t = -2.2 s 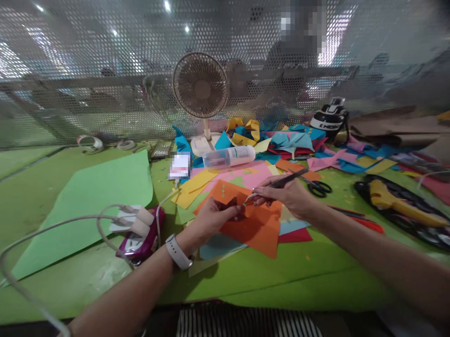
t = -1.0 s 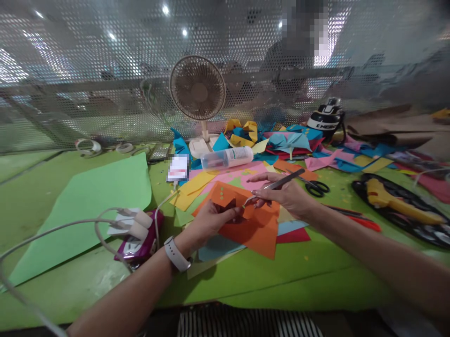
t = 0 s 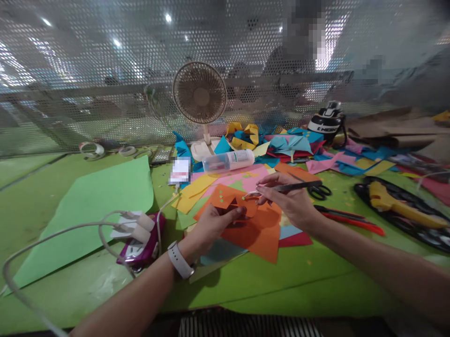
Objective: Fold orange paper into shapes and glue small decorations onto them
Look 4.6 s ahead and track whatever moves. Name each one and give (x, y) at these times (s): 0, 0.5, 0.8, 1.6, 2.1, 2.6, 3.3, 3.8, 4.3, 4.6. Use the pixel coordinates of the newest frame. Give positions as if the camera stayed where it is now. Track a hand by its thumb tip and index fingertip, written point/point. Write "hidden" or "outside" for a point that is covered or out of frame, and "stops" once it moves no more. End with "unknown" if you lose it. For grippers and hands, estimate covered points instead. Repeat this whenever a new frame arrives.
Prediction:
metal tweezers: (281, 189) (283, 193) (283, 194) stops
right hand: (259, 189)/(260, 186) (258, 192)/(260, 189) (258, 194)/(259, 190) (257, 199)/(256, 194) (257, 200)/(257, 194) (259, 195)/(259, 188) (258, 196)/(258, 190) stops

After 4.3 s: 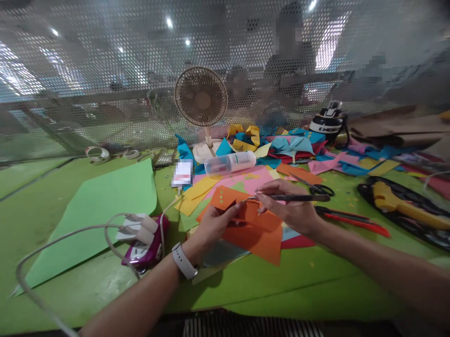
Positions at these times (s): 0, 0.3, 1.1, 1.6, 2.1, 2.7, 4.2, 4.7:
folded orange paper: (232, 198) (232, 199) (232, 198) (234, 201) (232, 199) (229, 197) (227, 191) (227, 192)
metal tweezers: (285, 198) (286, 198) (286, 197) (287, 189) (279, 206) (279, 203) (275, 187) (275, 187)
left hand: (245, 205)/(245, 202) (245, 206)/(246, 202) (245, 206)/(245, 203) (244, 207)/(244, 206) (244, 208)/(244, 204) (244, 207)/(243, 205) (240, 203)/(235, 202) (241, 204)/(235, 201)
right hand: (259, 199)/(259, 193) (259, 199)/(260, 193) (259, 198)/(260, 193) (266, 186)/(261, 185) (253, 205)/(249, 193) (254, 203)/(250, 191) (319, 175)/(306, 170) unknown

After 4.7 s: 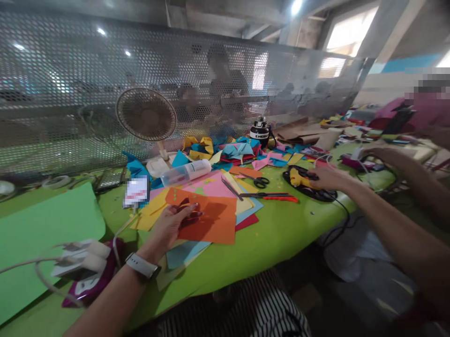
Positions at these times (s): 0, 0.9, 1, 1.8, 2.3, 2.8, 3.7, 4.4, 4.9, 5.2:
yellow hot glue gun: hidden (265, 167) (249, 172) (212, 194) (213, 196) (215, 197) (217, 197) (218, 197) (219, 200) (245, 184)

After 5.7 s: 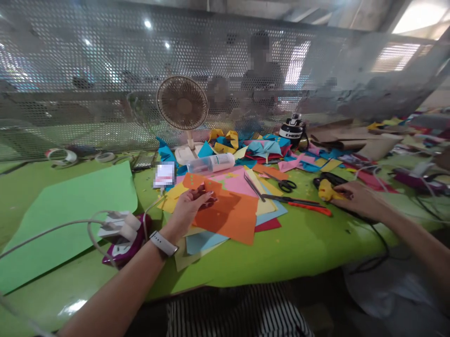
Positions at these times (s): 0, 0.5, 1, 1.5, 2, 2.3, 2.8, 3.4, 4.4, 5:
metal tweezers: (254, 186) (254, 186) (254, 186) (256, 186) (254, 172) (255, 174) (258, 175) (241, 163) (239, 167) (237, 170)
right hand: (333, 200)/(335, 194) (251, 189)/(259, 191) (255, 183)/(247, 184) (259, 191)/(254, 192) (254, 183)/(249, 174) (252, 179)/(248, 177) (248, 178)/(247, 183) (232, 165)/(232, 170) (228, 169)/(230, 177) (228, 172)/(227, 178)

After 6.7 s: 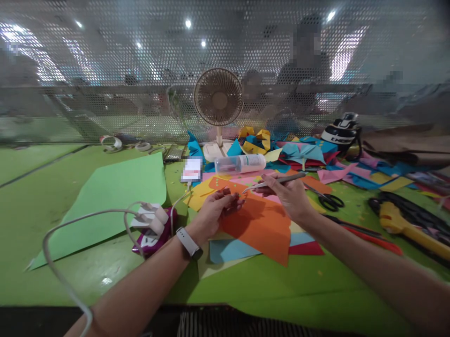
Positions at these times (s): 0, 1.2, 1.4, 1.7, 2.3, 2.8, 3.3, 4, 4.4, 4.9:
metal tweezers: (274, 182) (274, 182) (274, 182) (275, 181) (277, 181) (278, 181) (278, 181) (279, 181) (279, 181) (277, 173)
left hand: (237, 195)/(231, 193) (242, 198)/(235, 194) (243, 198)/(236, 195) (244, 199)/(239, 196) (243, 198)/(242, 195) (243, 198)/(242, 194) (243, 197)/(242, 194) (244, 198)/(242, 197) stops
right hand: (264, 177)/(262, 182) (264, 175)/(263, 180) (264, 175)/(263, 179) (264, 175)/(263, 178) (270, 172)/(267, 175) (271, 172)/(267, 174) (271, 173)/(266, 175) (271, 172)/(267, 174) (271, 172)/(267, 174) (269, 175)/(261, 174)

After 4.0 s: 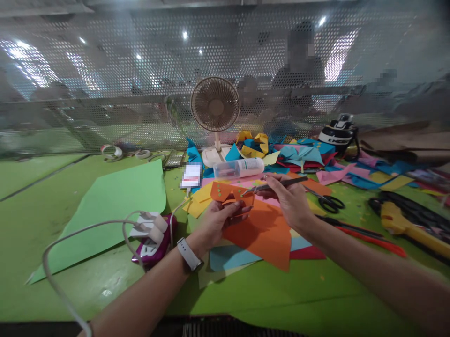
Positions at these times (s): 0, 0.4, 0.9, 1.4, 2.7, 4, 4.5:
metal tweezers: (276, 185) (276, 185) (274, 178) (265, 197) (265, 197) (277, 197) (277, 197)
left hand: (243, 204)/(241, 203) (242, 203)/(239, 202) (244, 205)/(240, 203) (246, 205)/(242, 202) (241, 201)/(237, 201) (238, 199)/(229, 197) (236, 200)/(231, 196)
right hand: (268, 177)/(265, 179) (269, 176)/(265, 179) (267, 180)/(258, 179) (253, 197)/(250, 202) (253, 198)/(250, 203) (323, 202)/(310, 199) unknown

